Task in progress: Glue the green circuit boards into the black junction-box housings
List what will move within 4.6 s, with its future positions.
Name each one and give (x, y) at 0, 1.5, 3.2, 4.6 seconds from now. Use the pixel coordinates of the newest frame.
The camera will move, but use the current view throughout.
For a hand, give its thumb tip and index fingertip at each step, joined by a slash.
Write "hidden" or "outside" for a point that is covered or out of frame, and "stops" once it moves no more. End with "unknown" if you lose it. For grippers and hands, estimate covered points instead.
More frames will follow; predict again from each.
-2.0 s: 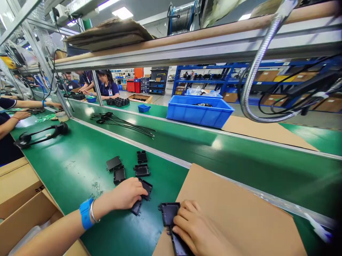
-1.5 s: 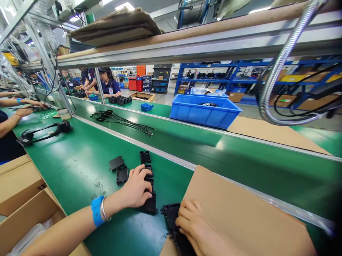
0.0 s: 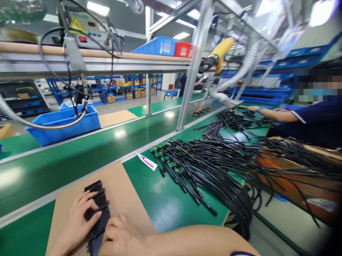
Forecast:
black junction-box housing: (100, 219) hidden outside outside
black junction-box housing: (98, 242) hidden (102, 250) (102, 250)
green circuit board with cables: hidden (224, 97) (38, 211) outside
left hand: (98, 210)/(95, 213) (129, 188)/(127, 178) (78, 191)/(74, 195) unknown
right hand: outside/(102, 254) (226, 118)/(223, 112) (138, 130)/(136, 132) outside/(25, 100)

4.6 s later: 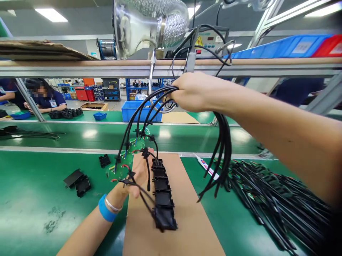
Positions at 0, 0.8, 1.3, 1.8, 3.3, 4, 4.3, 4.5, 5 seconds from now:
green circuit board with cables: hidden hidden (175, 191) (165, 179) (158, 163) stops
green circuit board with cables: hidden hidden hidden hidden (168, 170) (160, 170) stops
green circuit board with cables: (130, 151) (159, 187) (173, 206) (172, 202) (172, 202) (172, 202) (174, 205) (173, 203) (164, 183)
green circuit board with cables: hidden (155, 198) (170, 220) (168, 216) stops
green circuit board with cables: hidden (148, 208) (159, 243) stops
left hand: (134, 192)/(155, 153) (139, 181)/(143, 177) (140, 207)/(151, 194) (151, 182)/(148, 187) (150, 176)/(151, 177) (146, 173)/(143, 174) (155, 201)/(155, 204) (154, 198)/(154, 201) (147, 184)/(145, 187)
right hand: (167, 88)/(179, 92) (251, 118)/(255, 138) (175, 193)/(176, 187) (173, 189)/(173, 178) (170, 175)/(166, 166) (172, 173)/(170, 175) (176, 215)/(176, 208) (175, 211)/(176, 209) (175, 183)/(173, 185)

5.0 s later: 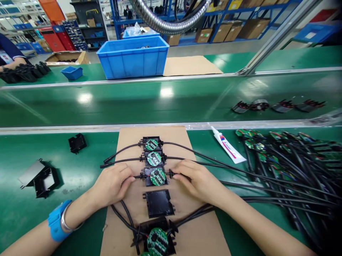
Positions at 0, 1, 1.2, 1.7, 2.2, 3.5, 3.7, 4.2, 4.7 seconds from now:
green circuit board with cables: (158, 241) (160, 239) (158, 206) (156, 199) (155, 193) (157, 198) stops
green circuit board with cables: (151, 254) (151, 254) (151, 254) (151, 254) (151, 254) (156, 240) (154, 240) outside outside
white glue tube: (228, 146) (228, 146) (228, 146) (228, 146) (228, 146) (228, 146) (228, 146) (228, 146) (190, 141)
left hand: (133, 177)/(131, 180) (135, 219)/(138, 219) (131, 203)/(135, 203) (135, 197)/(134, 196) (133, 199)/(137, 195) (122, 230)/(122, 236) (122, 230)/(121, 237) (125, 217)/(127, 216) (179, 174)/(177, 172)
right hand: (175, 174)/(171, 175) (167, 253)/(173, 238) (185, 200)/(183, 202) (187, 192)/(178, 197) (184, 193)/(179, 197) (202, 222)/(202, 234) (201, 224)/(201, 235) (217, 170)/(217, 172) (193, 137)/(183, 145)

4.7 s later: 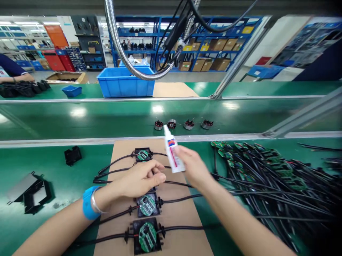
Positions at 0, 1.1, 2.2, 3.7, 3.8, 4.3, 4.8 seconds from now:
white glue tube: (173, 151) (150, 159) (148, 158) (141, 142) (140, 143) (144, 144) (146, 142)
left hand: (164, 176)/(163, 176) (151, 164)/(153, 168) (155, 165)/(154, 166) (146, 178)/(148, 164) (146, 178)/(147, 164) (144, 177)/(146, 164) (143, 177)/(146, 168)
right hand: (173, 146)/(168, 154) (152, 166)/(150, 176) (152, 162)/(159, 161) (138, 144)/(145, 146) (137, 144)/(144, 146) (141, 147)/(147, 149) (143, 144)/(151, 146)

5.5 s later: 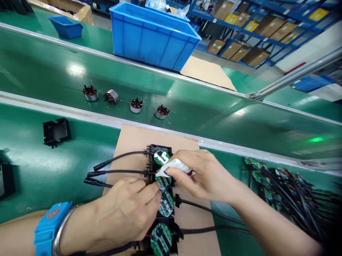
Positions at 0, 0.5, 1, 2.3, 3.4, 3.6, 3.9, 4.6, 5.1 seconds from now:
white glue tube: (175, 167) (181, 173) (184, 180) (181, 198) (193, 201) (210, 236) (177, 253) outside outside
left hand: (155, 212)/(162, 197) (153, 208)/(162, 196) (155, 207)/(163, 197) (158, 248)/(164, 232) (158, 249)/(165, 233) outside outside outside outside
right hand: (169, 170)/(174, 173) (174, 175)/(177, 175) (179, 181)/(181, 183) (177, 200)/(178, 200) (191, 201)/(187, 200) (206, 233)/(203, 233) outside/(175, 252) outside outside

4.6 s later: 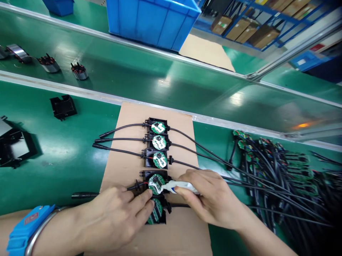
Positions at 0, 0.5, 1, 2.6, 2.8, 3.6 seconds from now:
white glue tube: (182, 187) (182, 183) (166, 216) (191, 229) (215, 201) (238, 126)
left hand: (138, 219)/(154, 204) (138, 225)/(154, 212) (138, 250)/(148, 238) (141, 250)/(149, 237) outside (139, 233)/(161, 236)
right hand: (179, 187)/(179, 188) (182, 183)/(180, 184) (166, 218)/(164, 216) (190, 228)/(188, 232) (225, 203)/(215, 200) (244, 115)/(244, 115)

